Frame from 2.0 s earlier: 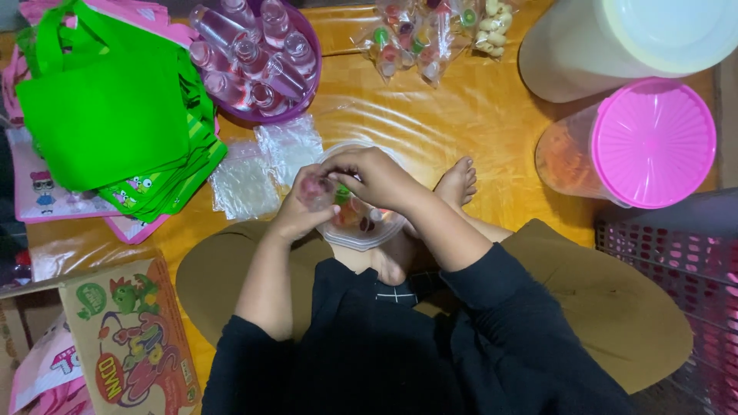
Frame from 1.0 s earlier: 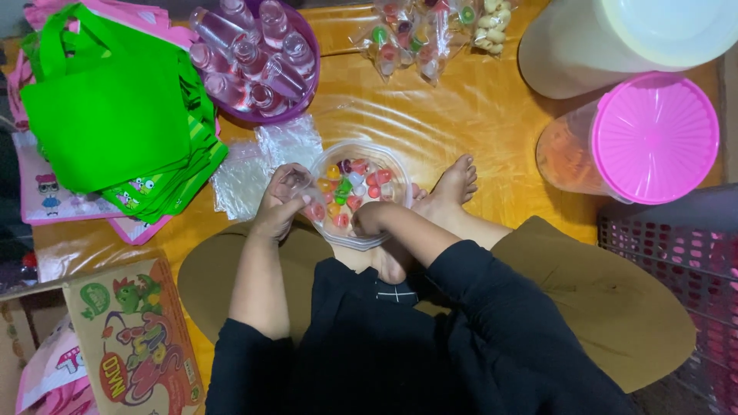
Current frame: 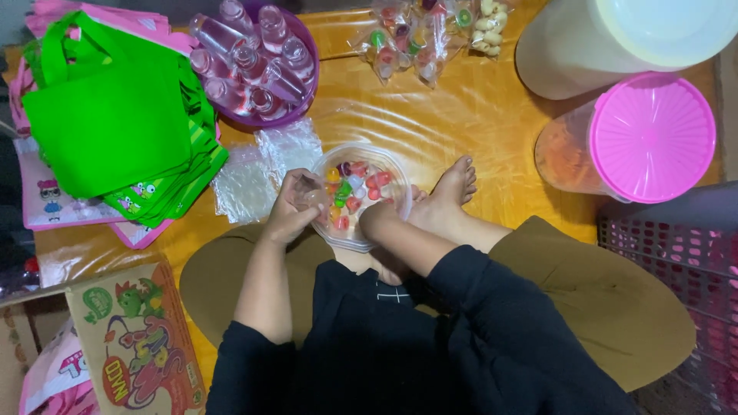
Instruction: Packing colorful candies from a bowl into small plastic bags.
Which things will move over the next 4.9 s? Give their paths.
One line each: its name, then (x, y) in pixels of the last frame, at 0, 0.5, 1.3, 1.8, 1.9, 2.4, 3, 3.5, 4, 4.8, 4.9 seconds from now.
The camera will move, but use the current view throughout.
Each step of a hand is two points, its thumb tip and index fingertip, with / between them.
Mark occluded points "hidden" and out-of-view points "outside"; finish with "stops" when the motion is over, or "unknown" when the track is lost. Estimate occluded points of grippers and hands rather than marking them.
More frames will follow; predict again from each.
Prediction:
small clear plastic candy bag: (312, 203) (320, 199) (325, 184) (328, 193) (328, 194) (328, 194) (384, 150) (415, 17) stops
purple jelly candy: hidden hidden (323, 183) hidden hidden hidden (377, 142) (422, 21) stops
left hand: (326, 212)/(315, 178) (333, 214)/(314, 179) (306, 180)/(306, 181) (317, 184)/(318, 182) (317, 184)/(318, 183) (316, 183)/(319, 182) (289, 170)/(287, 160) (308, 180)/(290, 157) (298, 181)/(285, 186) (321, 191)/(318, 191) (320, 186)/(316, 197)
right hand: (369, 229)/(373, 223) (313, 190)/(309, 179) (340, 181)/(331, 152) (327, 181)/(332, 181) (327, 183)/(330, 178) (330, 183)/(333, 179) (407, 121)/(397, 115) (434, 90)/(433, 75) (371, 145)/(368, 124) (338, 185)/(335, 175) (335, 179)/(329, 175)

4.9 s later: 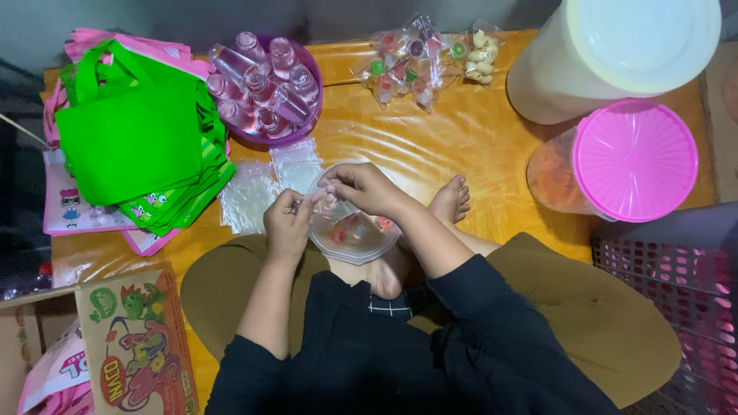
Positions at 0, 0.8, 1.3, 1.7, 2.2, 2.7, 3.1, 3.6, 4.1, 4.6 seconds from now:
small clear plastic candy bag: (322, 205) (325, 207) (320, 242) (296, 213) (299, 212) (306, 210) (295, 217) (301, 219) (301, 223) (296, 225)
red jelly candy: hidden hidden hidden hidden hidden hidden hidden (331, 180) (301, 240) (299, 239)
left hand: (315, 197)/(311, 207) (308, 210)/(293, 216) (342, 250)/(351, 215) (311, 228)/(301, 195) (324, 220)/(303, 190) (327, 220)/(309, 194) (301, 207)/(287, 184) (319, 227)/(307, 192) (308, 219)/(300, 196) (293, 213)/(288, 191)
right hand: (329, 190)/(324, 187) (349, 183)/(348, 174) (337, 235)/(326, 241) (326, 205)/(317, 196) (354, 245)/(354, 242) (327, 193)/(318, 185) (335, 247)/(334, 243) (322, 188)/(325, 165) (334, 201)/(327, 195) (335, 227)/(323, 203)

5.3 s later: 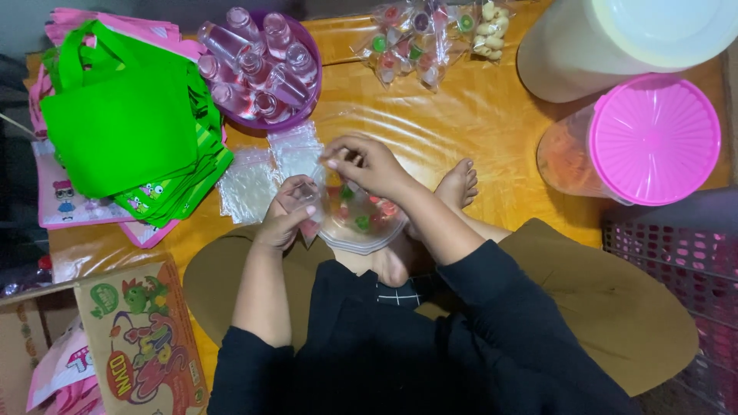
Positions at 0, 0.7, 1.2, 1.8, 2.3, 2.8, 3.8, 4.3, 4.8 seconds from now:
small clear plastic candy bag: (308, 211) (312, 220) (312, 223) (332, 206) (343, 208) (334, 196) stops
green jelly candy: (362, 222) (334, 217) (307, 212) (330, 200) (342, 200) (330, 195) (323, 193) (328, 190) hidden
left hand: (315, 209)/(307, 179) (308, 212)/(308, 184) (316, 228)/(318, 199) (333, 216)/(329, 179) (346, 210)/(342, 182) (326, 191)/(324, 180) (313, 188)/(314, 186) (315, 186)/(315, 184) (321, 190)/(323, 188)
right hand: (330, 168)/(326, 156) (360, 237)/(362, 235) (310, 202)/(299, 183) (347, 197)/(343, 193) (347, 195)/(347, 195) (345, 185)/(348, 176) (321, 187)/(324, 185) (333, 181)/(338, 177) (329, 186)/(335, 183)

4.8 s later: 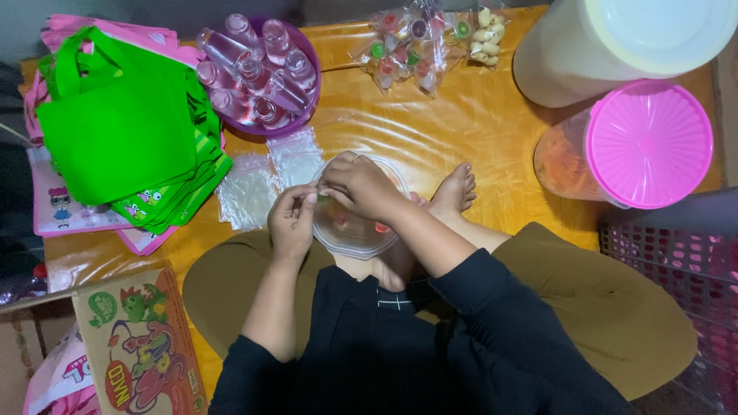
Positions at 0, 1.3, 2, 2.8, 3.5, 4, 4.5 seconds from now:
small clear plastic candy bag: (326, 203) (407, 25) stops
small clear plastic candy bag: hidden hidden hidden (289, 174) (344, 193) (331, 197) (319, 243)
left hand: (315, 195)/(317, 193) (299, 181)/(290, 174) (288, 186)/(289, 185) (276, 163)/(276, 159) (335, 196)/(329, 205) (313, 200)/(301, 203) (344, 247)/(342, 217)
right hand: (323, 191)/(329, 188) (475, 205)/(453, 175) (486, 237)/(471, 227) (461, 239)/(456, 216) (362, 186)/(363, 183) (355, 193)/(355, 182) (344, 244)/(336, 245)

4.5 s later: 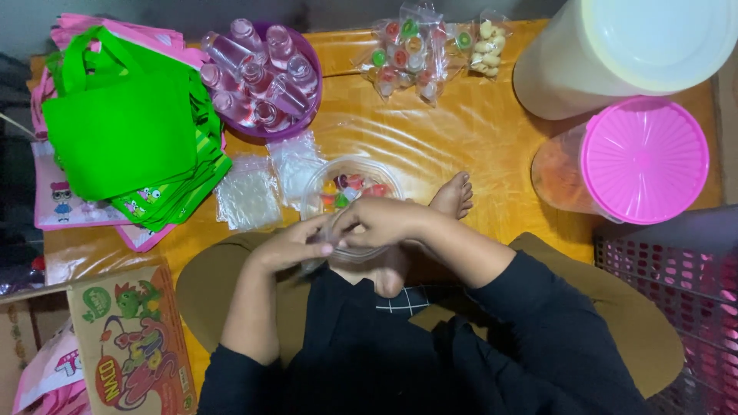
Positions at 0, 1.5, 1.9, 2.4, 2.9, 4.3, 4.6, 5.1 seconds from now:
small clear plastic candy bag: (319, 244) (298, 203) (291, 205) (304, 210) (293, 207) (304, 210) (308, 215) (330, 216)
green jelly candy: (343, 201) (343, 201) (343, 201) (343, 201) (343, 201) (342, 190) (304, 214) (334, 210)
left hand: (344, 250)/(343, 220) (324, 207)/(302, 184) (314, 209)/(288, 179) (326, 219)/(307, 190) (314, 212)/(290, 181) (320, 219)/(304, 182) (323, 229)/(315, 190) (335, 230)/(326, 204)
right hand: (345, 246)/(336, 247) (342, 183)/(340, 172) (359, 249)/(357, 245) (329, 168)/(320, 155) (336, 240)/(335, 237) (341, 197)/(335, 185) (315, 209)/(303, 197) (336, 204)/(341, 201)

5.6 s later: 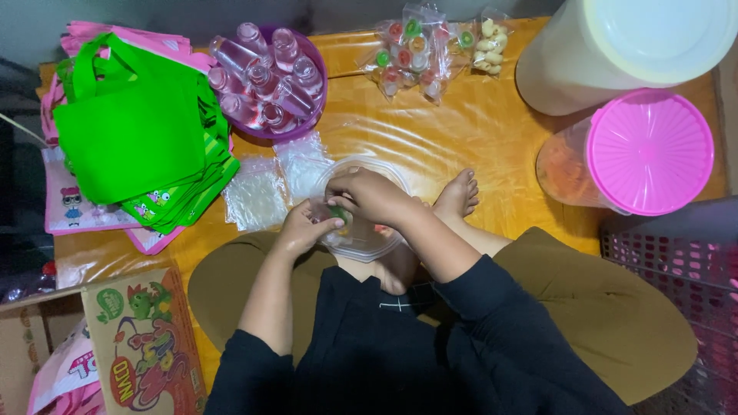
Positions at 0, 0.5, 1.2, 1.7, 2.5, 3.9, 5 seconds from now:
small clear plastic candy bag: (337, 218) (330, 212) (327, 205) (329, 206) (328, 202) (348, 32) (348, 32)
green jelly candy: (337, 212) (331, 209) hidden hidden (334, 205) (353, 38) (353, 38)
left hand: (341, 226)/(330, 210) (323, 204)/(319, 196) (315, 202)/(311, 196) (320, 201)/(318, 196) (312, 199)/(312, 196) (304, 197)/(290, 182) (300, 196)/(283, 179)
right hand: (332, 199)/(334, 200) (330, 197)/(335, 196) (327, 202)/(328, 192) (328, 200)/(333, 194) (335, 194)/(340, 190) (432, 145)/(432, 141) (421, 157)/(420, 154)

